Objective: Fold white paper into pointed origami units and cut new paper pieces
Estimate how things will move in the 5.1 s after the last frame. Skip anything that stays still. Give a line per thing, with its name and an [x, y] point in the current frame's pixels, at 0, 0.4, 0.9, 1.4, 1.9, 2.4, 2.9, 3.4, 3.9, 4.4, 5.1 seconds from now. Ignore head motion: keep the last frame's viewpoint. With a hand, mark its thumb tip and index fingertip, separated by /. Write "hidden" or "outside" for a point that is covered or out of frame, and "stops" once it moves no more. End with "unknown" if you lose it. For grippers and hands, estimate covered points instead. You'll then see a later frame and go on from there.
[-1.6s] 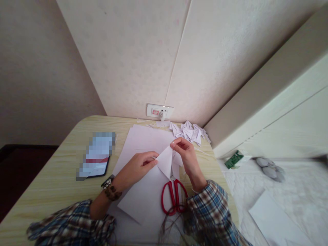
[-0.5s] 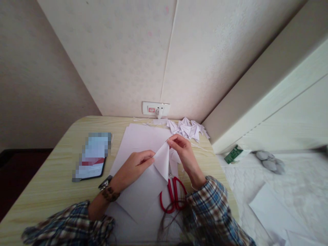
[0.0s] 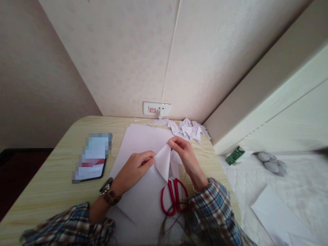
white paper strip with a folded point: [152, 179] [153, 179] [153, 177] [151, 175] [151, 172] [151, 167] [149, 163] [149, 166] [150, 170] [150, 169] [160, 139]
left hand: [162, 158]/[158, 164] [159, 159]/[161, 164] [157, 157]/[160, 161] [156, 155]/[158, 160] [157, 150]/[155, 156] [152, 148]/[150, 152] [146, 144]/[145, 144] [145, 145]/[144, 143] [151, 148]/[149, 150] [156, 145]/[150, 153] [159, 124]/[156, 136]
right hand: [166, 141]/[164, 139] [165, 143]/[167, 149] [162, 144]/[166, 152] [160, 145]/[166, 154] [158, 147]/[166, 156] [159, 147]/[165, 156] [159, 146]/[163, 155] [157, 150]/[159, 156] [159, 149]/[162, 158] [160, 143]/[163, 149] [174, 105]/[158, 104]

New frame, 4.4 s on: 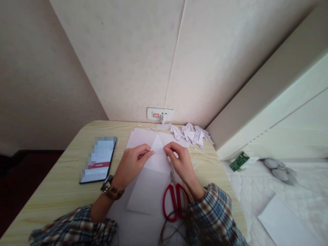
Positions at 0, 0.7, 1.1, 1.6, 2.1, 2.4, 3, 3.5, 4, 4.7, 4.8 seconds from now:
white paper strip with a folded point: [153, 172] [163, 144] [161, 144] [161, 149] [154, 143] [154, 148] [158, 150] [161, 151] [155, 150] [159, 153] [159, 150]
left hand: [159, 149]/[153, 157] [162, 130]/[159, 141] [163, 130]/[169, 135] [159, 126]/[162, 129] [157, 122]/[154, 127] [158, 123]/[154, 124] [163, 128]/[162, 124] [158, 123]/[156, 122] [158, 129]/[151, 131] [149, 118]/[147, 126] [153, 120]/[152, 124]
right hand: [163, 147]/[165, 153] [176, 113]/[161, 112] [166, 119]/[178, 132] [162, 129]/[169, 137] [158, 132]/[166, 141] [153, 137]/[163, 144] [159, 137]/[165, 146] [161, 136]/[169, 145] [157, 144]/[169, 154] [160, 139]/[170, 152] [160, 136]/[170, 149]

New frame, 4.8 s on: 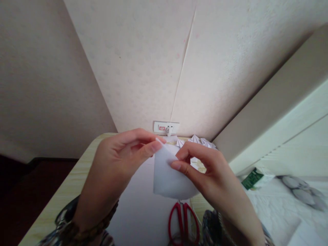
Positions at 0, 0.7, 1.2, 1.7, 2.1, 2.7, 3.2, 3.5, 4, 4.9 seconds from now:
white paper strip with a folded point: [168, 174] [163, 174] [166, 185] [169, 186] [171, 175] [164, 186] [168, 174] [168, 176] [169, 179] [170, 183]
left hand: [163, 144]/[162, 149] [164, 149]/[162, 158] [171, 160]/[165, 174] [173, 160]/[168, 171] [170, 148]/[168, 157] [179, 158]/[182, 155] [174, 160]/[178, 171] [176, 159]/[175, 174] [178, 161]/[176, 175] [178, 163]/[174, 180]
right hand: [169, 159]/[179, 173] [172, 159]/[174, 164] [175, 154]/[177, 159] [173, 155]/[177, 161] [177, 151]/[179, 161] [181, 154]/[184, 161] [179, 150]/[186, 158] [179, 151]/[189, 161] [183, 151]/[187, 158] [189, 146]/[193, 160]

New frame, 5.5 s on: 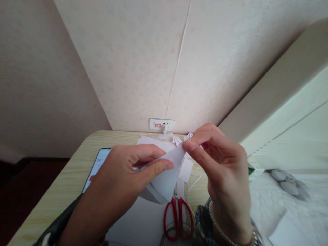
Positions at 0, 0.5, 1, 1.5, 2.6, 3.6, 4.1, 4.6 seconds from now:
white paper strip with a folded point: [161, 179] [161, 181] [165, 175] [161, 172] [166, 176] [162, 174] [157, 169] [155, 165]
left hand: [173, 159]/[172, 174] [173, 159]/[171, 173] [171, 158]/[177, 161] [161, 156]/[165, 166] [166, 157]/[172, 164] [161, 151]/[173, 154] [155, 147]/[166, 145] [149, 142]/[154, 140]
right hand: [183, 141]/[187, 156] [185, 139]/[188, 153] [204, 134]/[205, 146] [192, 135]/[190, 147] [189, 140]/[194, 164] [174, 145]/[187, 172] [170, 150]/[186, 176] [171, 149]/[189, 175]

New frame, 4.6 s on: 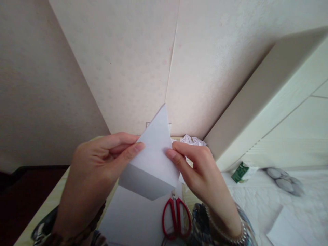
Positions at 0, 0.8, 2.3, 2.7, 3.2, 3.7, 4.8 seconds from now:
white paper strip with a folded point: [150, 163] [146, 153] [161, 155] [161, 158] [161, 160] [155, 153] [163, 152]
left hand: [144, 144]/[148, 142] [139, 138]/[137, 142] [149, 147]/[146, 155] [151, 149]/[151, 156] [140, 148]/[141, 154] unknown
right hand: [164, 149]/[180, 171] [166, 149]/[178, 172] [167, 151]/[166, 152] [161, 154]/[160, 157] [167, 153]/[165, 157] [185, 148]/[184, 152] [198, 141]/[201, 144]

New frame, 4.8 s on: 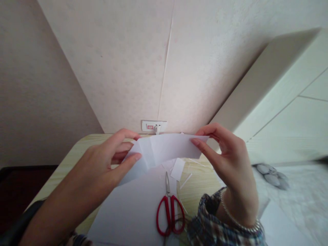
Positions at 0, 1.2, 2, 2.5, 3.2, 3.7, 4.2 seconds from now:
white paper strip with a folded point: [156, 150] [150, 162] [153, 159] [148, 138] [143, 140] [148, 140] [148, 134]
left hand: [142, 150]/[140, 144] [152, 154]/[154, 136] [152, 150]/[152, 133] [150, 150]/[150, 132] [141, 143]/[143, 119] [148, 155]/[143, 126] [144, 155]/[141, 126]
right hand: [192, 138]/[195, 142] [172, 146]/[174, 134] [179, 135]/[175, 136] [189, 134]/[214, 97] [174, 146]/[158, 148] [182, 146]/[166, 153] [181, 144]/[170, 146]

